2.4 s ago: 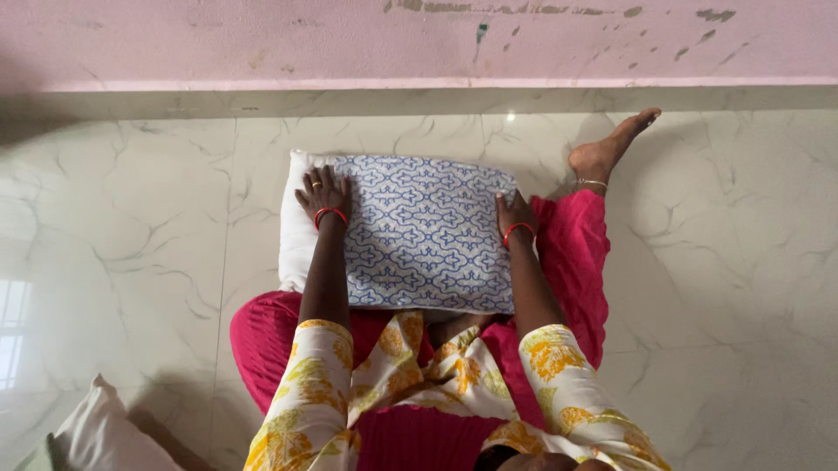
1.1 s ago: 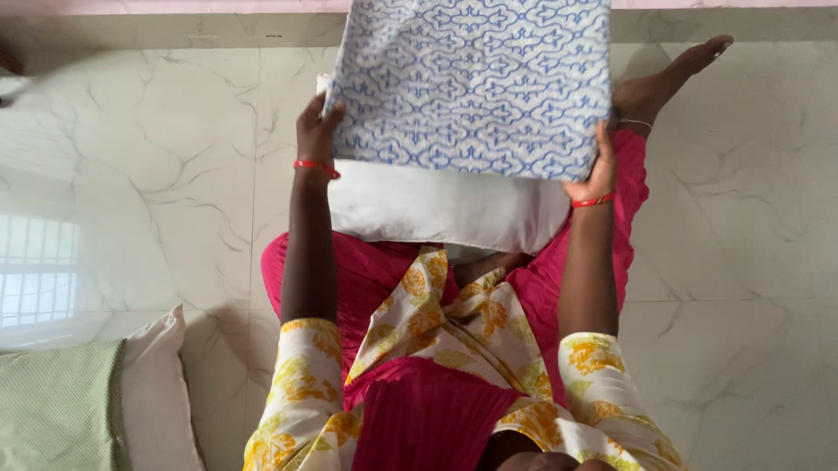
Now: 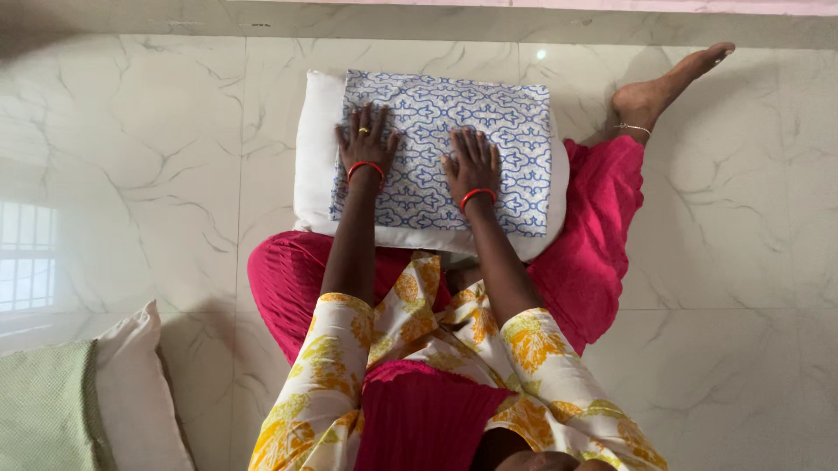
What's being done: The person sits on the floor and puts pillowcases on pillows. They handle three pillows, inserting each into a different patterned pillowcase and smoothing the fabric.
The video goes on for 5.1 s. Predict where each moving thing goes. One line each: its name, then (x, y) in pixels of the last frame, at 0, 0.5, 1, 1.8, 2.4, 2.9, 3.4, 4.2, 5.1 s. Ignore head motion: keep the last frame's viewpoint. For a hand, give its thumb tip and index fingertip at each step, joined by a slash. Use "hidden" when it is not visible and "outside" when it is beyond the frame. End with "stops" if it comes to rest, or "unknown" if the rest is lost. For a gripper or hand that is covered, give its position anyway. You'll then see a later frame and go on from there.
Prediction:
left hand: (398, 134)/(383, 106) (355, 152)/(327, 135) (346, 159)/(321, 149) (383, 171)/(362, 148) (402, 167)/(387, 138) (399, 155)/(375, 127) (364, 155)/(335, 138) (395, 168)/(364, 145) (374, 148)/(351, 139)
right hand: (445, 160)/(456, 133) (507, 153)/(531, 134) (535, 170)/(555, 158) (541, 178)/(555, 168) (523, 173)/(547, 154) (481, 168)/(500, 142) (505, 168)/(523, 143) (499, 181)/(528, 159) (508, 164)/(527, 141)

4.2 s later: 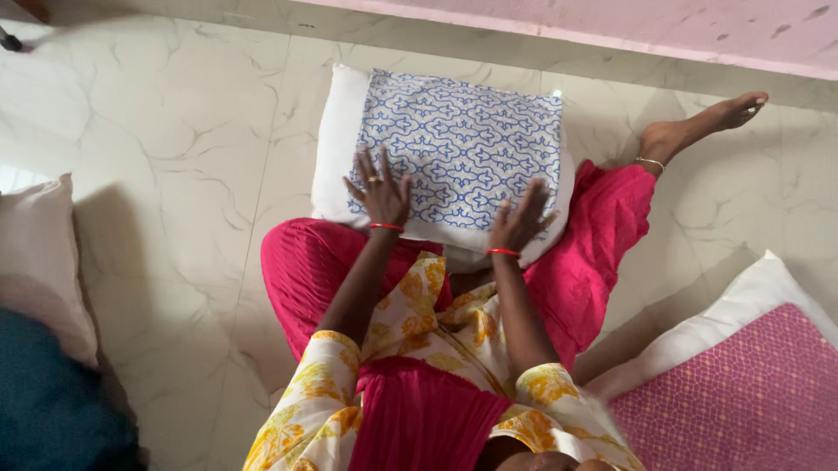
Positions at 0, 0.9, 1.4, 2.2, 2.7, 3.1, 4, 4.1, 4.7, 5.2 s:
blue and white patterned pillowcase: (458, 153) (458, 153) (461, 178) (281, 112) (142, 169) (151, 164) (184, 158) stops
white pillow: (443, 164) (443, 164) (446, 184) (298, 130) (171, 174) (175, 177) (206, 172) stops
pink patterned pillowcase: (740, 399) (740, 399) (740, 399) (740, 399) (740, 399) (744, 394) (497, 169) (496, 166) (496, 164) (483, 169)
white pillow: (733, 377) (733, 377) (733, 377) (733, 377) (733, 377) (732, 381) (511, 180) (511, 178) (520, 188) (520, 188)
left hand: (407, 172)/(379, 147) (388, 151)/(367, 138) (378, 153)/(360, 152) (219, 173)/(210, 189) (132, 247)/(129, 262) (117, 240)/(98, 258) (418, 226)/(418, 213) (430, 239)/(433, 225) (418, 224)/(418, 216) (441, 261)/(438, 255)
right hand: (506, 199)/(536, 182) (516, 184)/(537, 165) (526, 215)/(546, 195) (607, 240)/(624, 236) (627, 330)/(691, 355) (679, 339)/(716, 365) (430, 235)/(430, 230) (428, 247)/(432, 233) (610, 204)/(620, 202) (439, 268)/(442, 262)

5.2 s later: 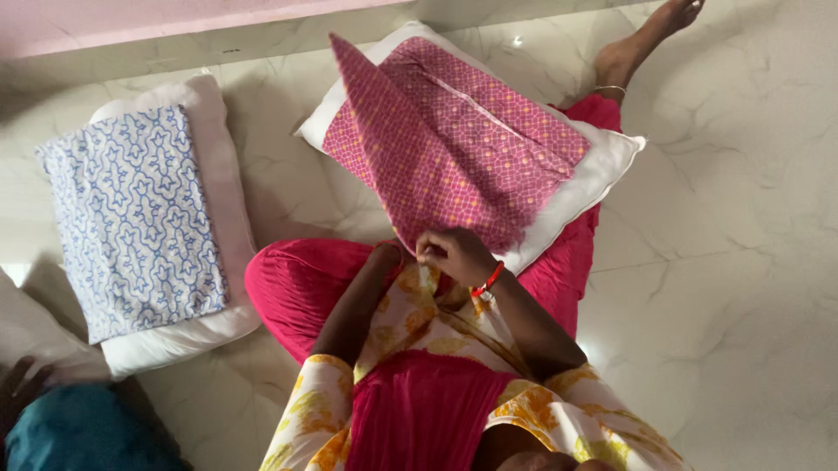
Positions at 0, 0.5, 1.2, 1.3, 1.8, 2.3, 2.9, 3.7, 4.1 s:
pink patterned pillowcase: (439, 147) (442, 160) (395, 130) (406, 131) (399, 131) (351, 136) (362, 126) (367, 133) (352, 146)
white pillow: (469, 154) (469, 154) (469, 154) (469, 154) (466, 158) (515, 124) (593, 239) (538, 291) (538, 291)
left hand: (430, 247)/(427, 242) (420, 253)/(415, 252) (250, 217)/(267, 193) (350, 219)/(357, 227) (471, 195)/(456, 159) (319, 197)/(325, 193) (411, 178)/(425, 182) (384, 198)/(397, 192) (324, 173)/(330, 170)
right hand: (421, 258)/(422, 251) (552, 150)/(573, 129) (529, 172)/(528, 164) (536, 164)/(531, 159) (518, 154)/(549, 148) (599, 146)/(612, 153) (487, 291)/(494, 292) (482, 271)/(471, 298) (406, 174)/(399, 134)

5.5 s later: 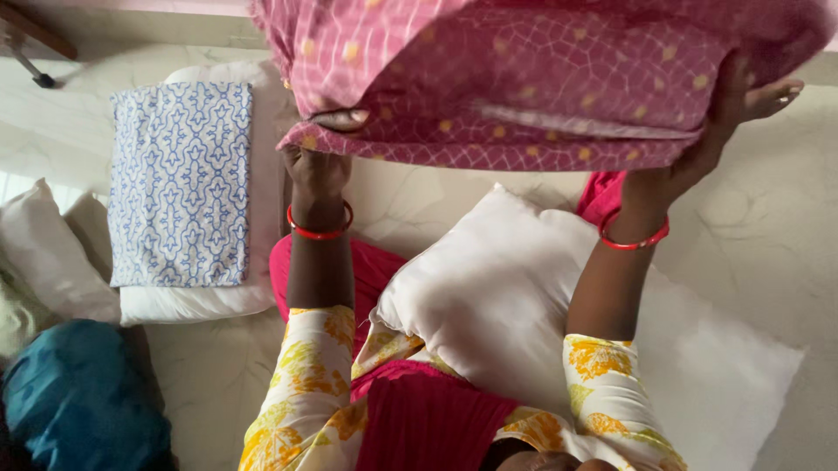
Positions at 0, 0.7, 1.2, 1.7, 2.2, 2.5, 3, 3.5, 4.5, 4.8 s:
pink patterned pillowcase: (524, 79) (499, 138) (488, 155) (488, 151) (479, 158) (477, 174) (479, 171) (497, 138) (496, 170) (477, 169)
white pillow: (576, 334) (579, 321) (567, 319) (564, 324) (568, 327) (566, 325) (578, 311) (597, 291) (583, 296) (585, 307)
left hand: (307, 137)/(344, 122) (433, 228)/(436, 201) (440, 234)/(440, 224) (426, 209)/(426, 205) (428, 236)/(429, 233) (422, 272)/(423, 269) (417, 279)/(422, 254) (463, 197)/(461, 182) (469, 256)/(463, 248) (439, 268)/(422, 229)
right hand: (641, 115)/(675, 91) (506, 200)/(518, 195) (500, 224)/(516, 228) (484, 229)/(476, 215) (526, 205)/(529, 208) (555, 207)/(557, 201) (556, 196)/(567, 187) (475, 234)/(487, 195) (612, 202)/(622, 200) (538, 235)/(564, 189)

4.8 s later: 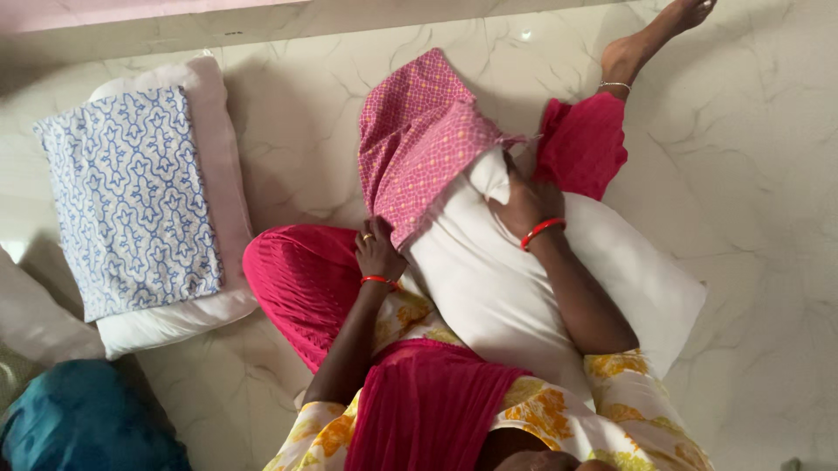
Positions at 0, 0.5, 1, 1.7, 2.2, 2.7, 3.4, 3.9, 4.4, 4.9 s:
pink patterned pillowcase: (422, 144) (396, 140) (430, 168) (460, 131) (462, 129) (456, 135) (477, 138) (402, 142) (415, 179) (446, 166)
white pillow: (543, 268) (538, 272) (534, 257) (533, 236) (536, 229) (551, 224) (527, 230) (493, 249) (495, 254) (497, 237)
left hand: (403, 253)/(378, 217) (431, 179)/(439, 160) (464, 225)/(481, 202) (418, 205)/(415, 195) (413, 201)/(409, 192) (454, 242)/(457, 231) (422, 224)/(411, 216) (417, 192)/(413, 157) (496, 253)/(509, 233) (433, 256)/(421, 259)
right hand: (490, 203)/(507, 150) (455, 227)/(446, 187) (469, 210)/(474, 181) (448, 196)/(460, 161) (437, 241)/(420, 220) (442, 195)/(441, 184) (607, 168)/(608, 181) (441, 238)/(478, 184) (467, 231)/(481, 220) (540, 163)/(550, 161)

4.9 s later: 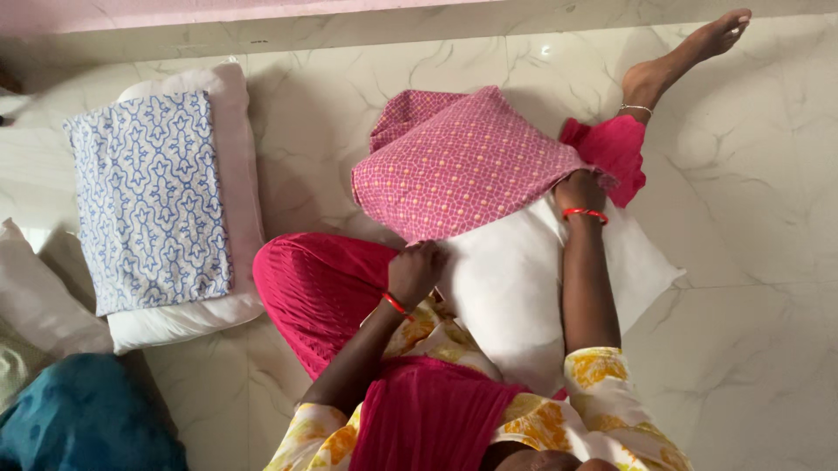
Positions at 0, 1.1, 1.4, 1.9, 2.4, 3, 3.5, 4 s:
pink patterned pillowcase: (465, 167) (406, 48) (452, 63) (428, 60) (421, 104) (349, 121) (354, 126) (397, 102)
white pillow: (511, 242) (434, 168) (482, 174) (445, 175) (429, 165) (377, 201) (387, 196) (427, 179)
left hand: (446, 255)/(435, 257) (410, 157)/(410, 177) (495, 230)/(492, 222) (407, 133)/(398, 112) (433, 228)/(441, 214) (345, 205)/(316, 175) (344, 206)/(327, 202) (390, 218)/(382, 211)
right hand: (559, 172)/(569, 170) (524, 210)/(539, 201) (550, 170)/(556, 139) (440, 228)/(454, 162) (408, 173)/(408, 143) (478, 246)/(468, 249) (475, 220)/(474, 215) (436, 263)/(460, 255)

